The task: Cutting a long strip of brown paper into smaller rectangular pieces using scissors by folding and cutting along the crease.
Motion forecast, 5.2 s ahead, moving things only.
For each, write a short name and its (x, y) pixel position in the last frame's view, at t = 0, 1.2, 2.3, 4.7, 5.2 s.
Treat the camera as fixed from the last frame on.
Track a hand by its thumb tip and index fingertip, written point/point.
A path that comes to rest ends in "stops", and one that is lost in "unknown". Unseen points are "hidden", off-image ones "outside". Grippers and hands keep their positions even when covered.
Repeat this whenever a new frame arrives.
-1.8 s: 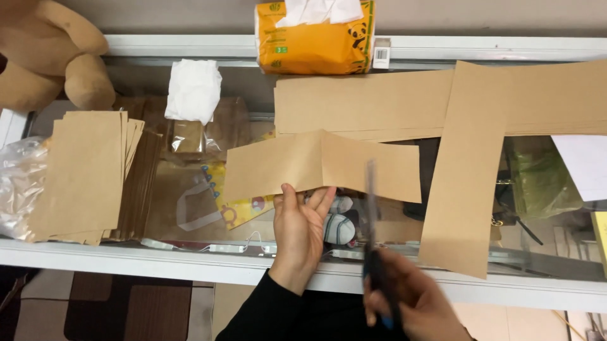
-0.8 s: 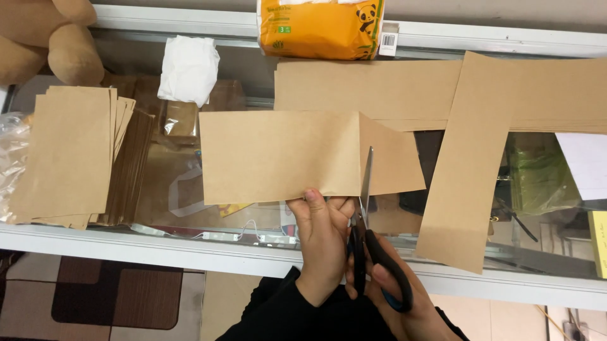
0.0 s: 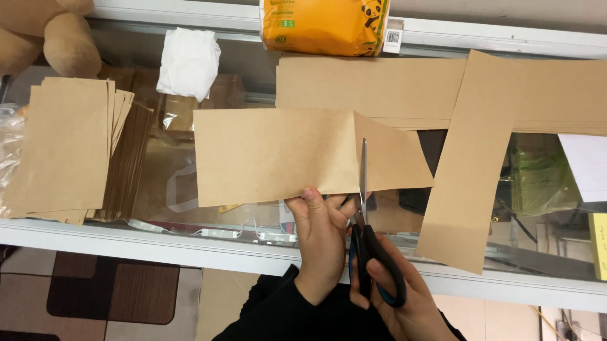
creased brown paper strip: (311, 155) (327, 154) (305, 163) (374, 172) (93, 95)
small brown paper rectangle: hidden hidden (397, 156) (416, 143) hidden
left hand: (306, 188)/(317, 202) (340, 182)/(337, 173) (353, 191)/(361, 192) (322, 162)/(319, 153) (63, 165)/(50, 158)
right hand: (371, 260)/(351, 235) (356, 268)/(348, 236) (366, 254)/(353, 227) unknown

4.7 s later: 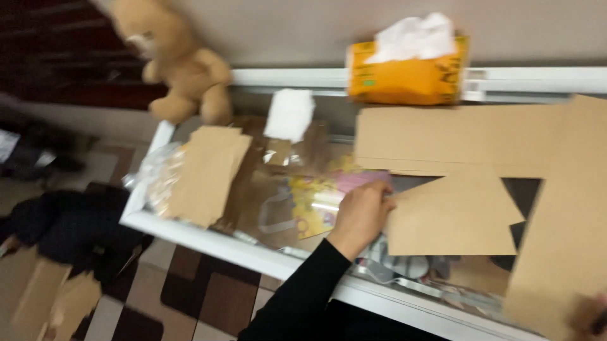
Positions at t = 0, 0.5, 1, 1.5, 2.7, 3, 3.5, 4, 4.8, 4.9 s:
creased brown paper strip: (446, 220) (229, 143) (207, 168) stops
brown paper strip: (567, 218) (567, 218) (567, 218) (567, 218) (555, 254) (562, 262) outside (448, 222) (496, 278) (499, 280)
left hand: (392, 204)/(389, 195) (204, 188)/(197, 183) (213, 181)/(202, 176) (529, 217)/(533, 200) (525, 225)/(511, 212) (521, 239)/(507, 237) (442, 220)/(467, 239) (435, 216)/(434, 208) (479, 271)/(472, 273) (474, 274)/(463, 276)

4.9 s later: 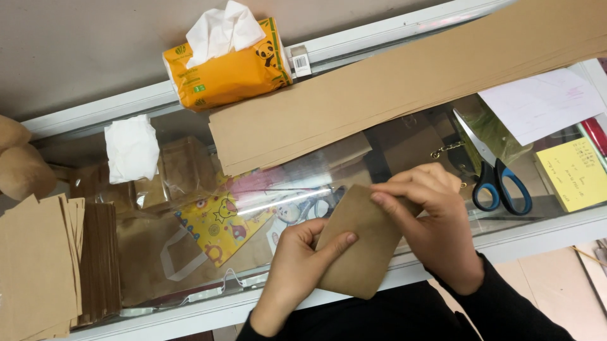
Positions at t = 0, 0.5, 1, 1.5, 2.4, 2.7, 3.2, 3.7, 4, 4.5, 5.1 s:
brown paper strip: (358, 242) (325, 207) (334, 202) (325, 205) (306, 210) (307, 210) (310, 212) (308, 216) (306, 214) (301, 212) (294, 214)
left hand: (351, 236)/(346, 242) (280, 197)/(269, 198) (333, 210)/(318, 179) (314, 209)/(272, 183) (299, 227)/(263, 192) (291, 218)/(258, 194) (289, 270)/(272, 244) (285, 278)/(268, 253) (283, 279)/(266, 253) (274, 280)/(259, 257) (272, 281)/(257, 257)
right hand: (375, 199)/(373, 189) (368, 185)/(369, 185) (364, 185)/(367, 189) (363, 186)/(366, 189) (329, 209)/(339, 168) (328, 209)/(338, 170) (327, 210)/(339, 169) (274, 256)/(269, 246) (280, 248)/(268, 239) (271, 223)/(262, 216) (256, 232)/(252, 226)

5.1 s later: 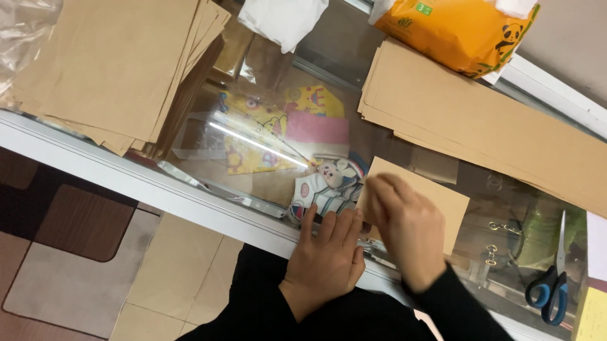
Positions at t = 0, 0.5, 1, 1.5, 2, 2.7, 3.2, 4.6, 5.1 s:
brown paper strip: (432, 207) (420, 205) (422, 203) (437, 207) (443, 211) (432, 200) (424, 204) (413, 212) (417, 215)
left hand: (360, 247)/(359, 215) (359, 248)/(356, 216) (359, 247)/(357, 211) (360, 247)/(358, 212) (359, 245)/(360, 214) (346, 190)/(373, 163) (348, 193)/(373, 166) (377, 217)/(382, 183) (383, 230)/(383, 191)
right hand: (372, 192)/(372, 184) (364, 213)/(363, 203) (367, 199)/(366, 194) (377, 165)/(373, 166) (374, 171)/(373, 166) (364, 191)/(370, 185) (362, 205)/(367, 197) (434, 234)/(462, 227) (437, 235)/(479, 220)

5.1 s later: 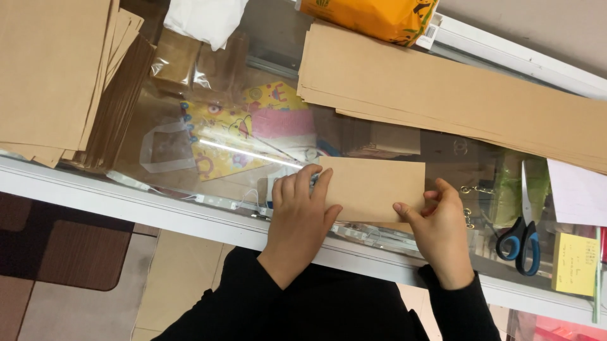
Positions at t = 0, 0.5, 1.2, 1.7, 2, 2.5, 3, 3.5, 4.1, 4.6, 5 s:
black and blue scissors: (523, 227) (523, 227) (523, 227) (523, 227) (523, 225) (523, 222) (523, 218) (500, 217) (435, 270) (401, 269) (386, 258)
brown paper strip: (372, 189) (371, 190) (380, 186) (350, 188) (327, 171) (305, 177) (333, 169) (333, 154) (374, 164) (387, 164) (378, 180)
left hand: (338, 208)/(329, 170) (340, 208)/(331, 173) (340, 232)/(343, 230) (303, 225)/(310, 195) (310, 208)/(306, 178) (305, 189)/(311, 183) (333, 199)/(340, 203) (327, 184)/(332, 188) (365, 185)/(374, 191) (381, 189)/(397, 199) (379, 205)/(400, 222)
right hand: (397, 206)/(438, 186) (394, 204)/(428, 184) (428, 202)/(446, 201) (455, 200)/(456, 180) (434, 197)/(445, 188) (480, 200)/(486, 194) (509, 245)/(523, 230) (499, 246)/(495, 223) (437, 305)/(408, 257) (410, 299)/(379, 265) (393, 283)/(369, 254)

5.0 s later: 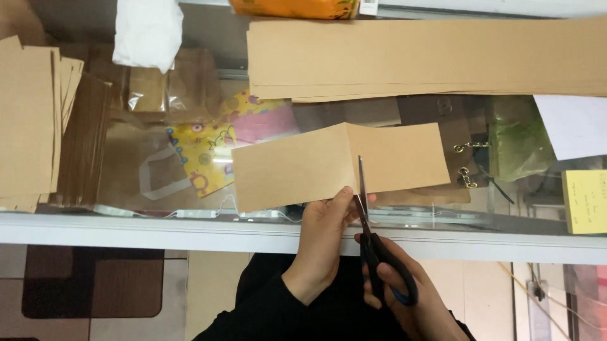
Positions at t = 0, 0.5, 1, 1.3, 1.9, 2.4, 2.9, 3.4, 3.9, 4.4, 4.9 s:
black and blue scissors: (371, 239) (369, 235) (367, 232) (364, 230) (361, 225) (358, 213) (358, 201) (359, 193) (358, 188) (470, 177) (517, 177)
brown paper strip: (343, 163) (336, 163) (333, 161) (332, 162) (329, 152) (330, 149) (332, 143) (337, 144) (303, 149) (245, 135) (385, 121)
left hand: (349, 187)/(374, 200) (347, 189)/(375, 200) (344, 186)/(371, 199) (342, 185)/(367, 200) (340, 179)/(367, 192) (339, 177)/(364, 190) (342, 170)/(363, 176) (344, 170)/(360, 186) (346, 174)/(358, 175) (307, 168)/(302, 158) (430, 152)/(432, 157)
right hand: (380, 262)/(359, 238) (378, 256)/(358, 239) (373, 258)/(358, 239) (371, 259)/(357, 235) (367, 251)/(356, 228) (360, 242)/(353, 215) (359, 226)/(350, 203) (362, 221)/(355, 197) (361, 215)/(353, 191) (458, 191)/(483, 160) (518, 199)/(527, 182)

